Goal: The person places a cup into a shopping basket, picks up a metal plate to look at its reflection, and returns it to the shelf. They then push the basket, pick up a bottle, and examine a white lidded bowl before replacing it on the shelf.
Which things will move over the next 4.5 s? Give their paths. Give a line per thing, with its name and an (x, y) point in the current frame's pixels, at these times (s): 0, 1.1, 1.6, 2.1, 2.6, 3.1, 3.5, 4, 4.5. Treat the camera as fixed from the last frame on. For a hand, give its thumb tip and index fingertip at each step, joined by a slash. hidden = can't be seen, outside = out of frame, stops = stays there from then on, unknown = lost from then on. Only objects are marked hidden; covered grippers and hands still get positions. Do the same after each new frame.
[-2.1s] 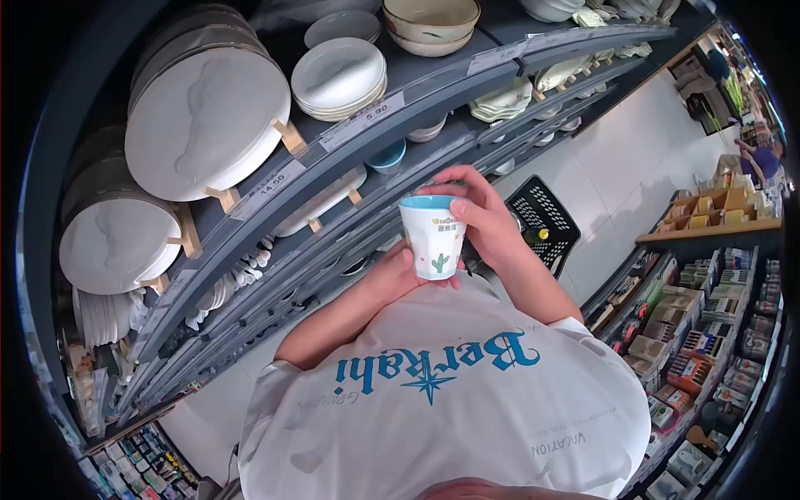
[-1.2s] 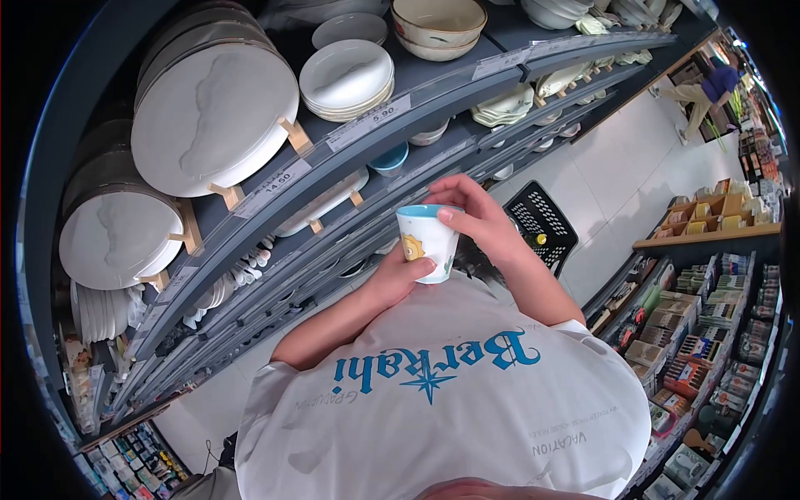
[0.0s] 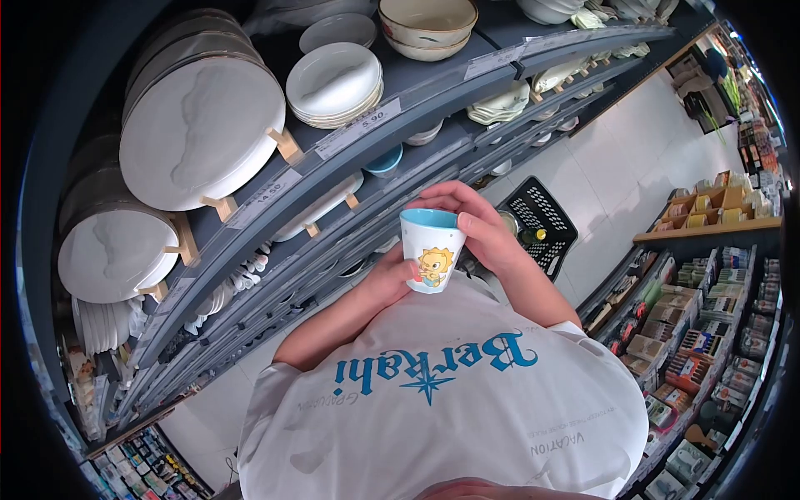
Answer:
white cartoon cup with blue interior: (431, 249) (459, 231) (438, 176) (392, 159) (374, 175) (380, 165) (386, 157) stops
black shopping basket with green handle: (532, 231) (532, 231) (532, 231) (532, 231) (532, 231) (532, 231) (532, 231) (537, 239) (554, 236)
left hand: (413, 265)/(444, 236) (421, 222)/(447, 221) (406, 215)/(434, 218) (379, 235)/(399, 243) (357, 245)/(375, 251) (323, 258)/(337, 263) (358, 255)/(369, 262) (465, 246)/(470, 255) (527, 284)/(527, 271)
right hand: (464, 214)/(426, 194) (470, 267)/(478, 207) (440, 212)/(461, 165) (387, 178)/(399, 135) (370, 175)/(377, 126) (376, 174)/(385, 152) (466, 189)/(489, 164) (520, 286)/(523, 280) (528, 292)/(525, 286)

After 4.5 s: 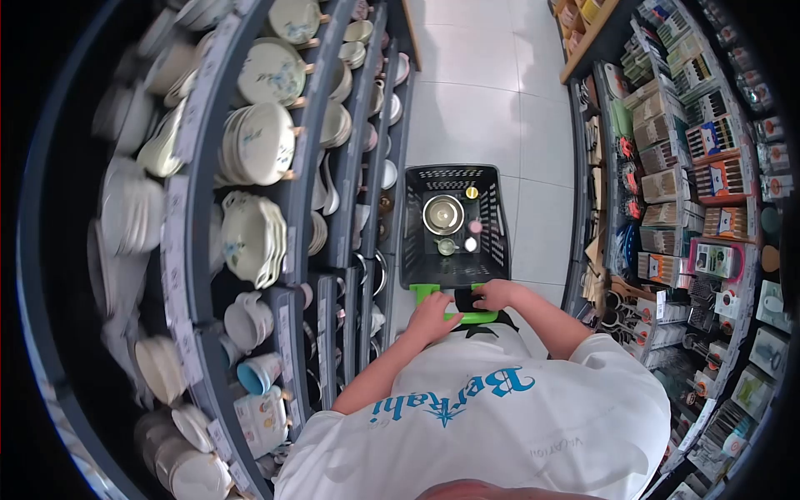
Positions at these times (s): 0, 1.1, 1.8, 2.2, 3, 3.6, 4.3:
left hand: (459, 315)/(452, 300) (466, 310)/(475, 294) (447, 270)/(446, 259) (450, 265)/(449, 253) (436, 237)/(432, 225) (429, 227)/(423, 214) (427, 242)/(437, 230)
right hand: (474, 307)/(474, 294) (447, 253)/(449, 252) (445, 227)/(449, 225) (444, 226)/(445, 223) (448, 222)/(448, 222) (454, 231)/(448, 232) (450, 213)/(448, 218)

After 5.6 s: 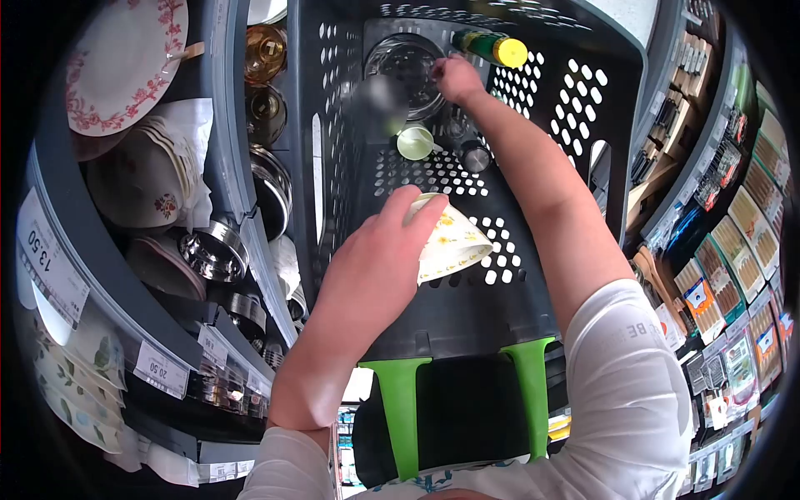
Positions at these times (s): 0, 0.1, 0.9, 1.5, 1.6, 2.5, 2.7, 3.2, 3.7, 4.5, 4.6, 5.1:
cream ceramic bowl with yellow pattern: (446, 240) (445, 238) (435, 198) (424, 79) (407, 74) (408, 82) (405, 81) (392, 80) (418, 85) stops
shiny metal plate: (405, 76) (403, 73) (560, 144) (581, 305) (552, 324) (505, 321) (508, 318) (527, 319) (586, 428) outside outside outside
left hand: (398, 252)/(438, 201) (398, 250)/(436, 201) (399, 192)/(394, 164) (415, 81)/(403, 77) (392, 78)/(373, 79) (395, 88)/(385, 87) (391, 86)/(381, 85) (368, 82)/(354, 79) (403, 109)/(413, 118) unknown
right hand: (441, 79)/(436, 73) (435, 82)/(429, 75) (610, 206)/(608, 204) (596, 369)/(596, 371) (576, 383)/(577, 384) (534, 387)/(539, 377) (535, 386)/(540, 376) (547, 388)/(553, 379) (592, 454)/(595, 457) unknown

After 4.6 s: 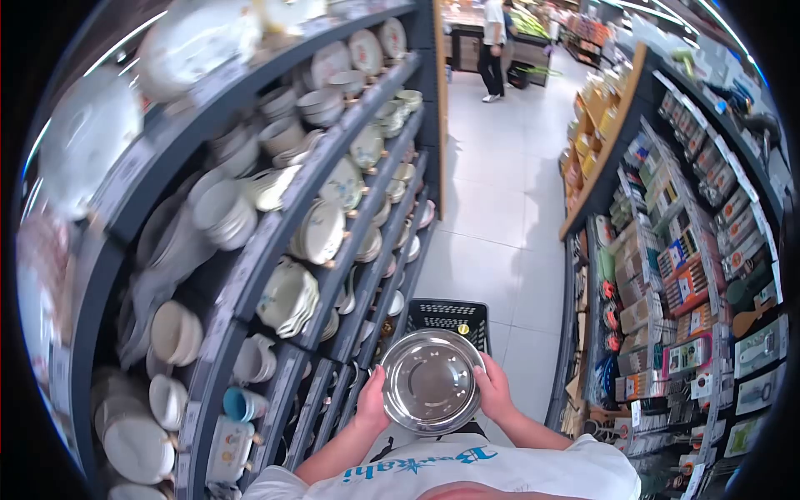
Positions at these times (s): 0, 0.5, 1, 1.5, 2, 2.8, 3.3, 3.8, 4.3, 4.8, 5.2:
shiny metal plate: (431, 381) (309, 477) outside outside (313, 475) (210, 475) outside hidden hidden (121, 493) (121, 482)
left hand: (379, 368)/(399, 362) (263, 481)/(272, 467) outside outside/(251, 497) (257, 483)/(257, 467) outside/(160, 480) unknown
right hand: (476, 370)/(473, 352) (335, 461)/(329, 446) (283, 498)/(278, 486) (314, 484)/(320, 483) (349, 462)/(339, 446) (296, 465)/(257, 418) outside/(170, 448) outside/(128, 427) outside/(138, 418) (208, 495)/(152, 399) unknown

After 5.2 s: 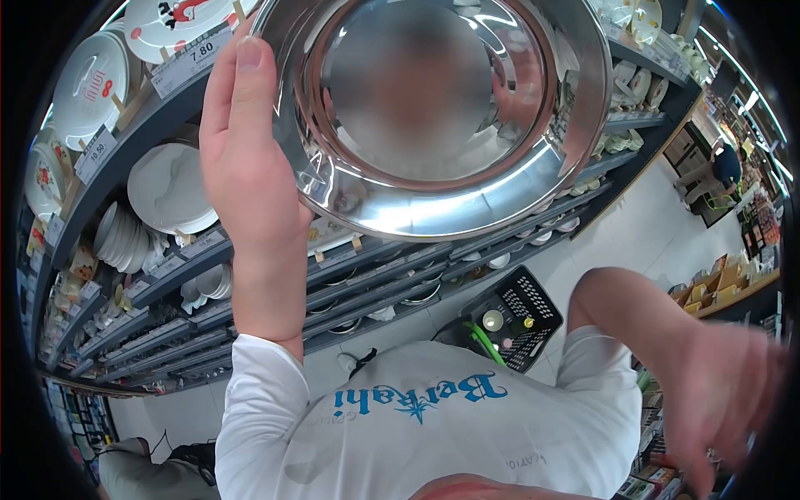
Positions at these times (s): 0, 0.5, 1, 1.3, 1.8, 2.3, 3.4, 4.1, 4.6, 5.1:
shiny metal plate: (428, 90) (432, 89) (438, 109) (435, 93) (441, 103) (431, 123) (356, 338) (264, 351) (245, 328) (243, 321)
left hand: (256, 51)/(281, 30) (252, 47)/(281, 29) (258, 38)/(289, 12) (244, 55)/(266, 27) (266, 53)/(296, 29) (251, 66)/(290, 42) (314, 351)/(310, 340) (245, 370)/(243, 365) (227, 337)/(226, 335) (225, 318)/(226, 319)

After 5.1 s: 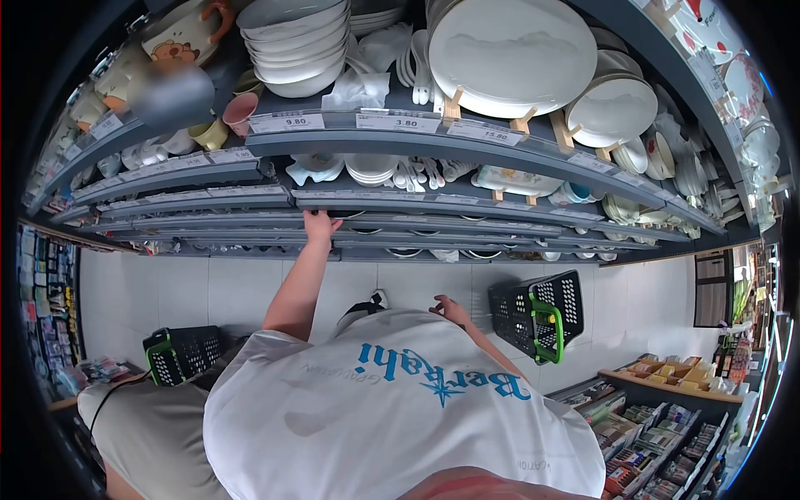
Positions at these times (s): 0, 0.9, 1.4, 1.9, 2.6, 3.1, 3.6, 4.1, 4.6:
left hand: (322, 202)/(318, 204) (377, 249)/(376, 248) (423, 277)/(421, 278) (501, 289)/(497, 287) (540, 325)/(540, 320) (547, 322)/(545, 316) (546, 320)/(544, 314) (544, 317)/(542, 313) (530, 317)/(532, 312)
right hand: (428, 310)/(435, 297) (482, 306)/(491, 297) (535, 326)/(558, 313) (547, 343)/(548, 343) (542, 343)/(541, 346) (545, 339)/(542, 341) (543, 338)/(540, 341) (539, 337)/(537, 339) (537, 337)/(533, 340)

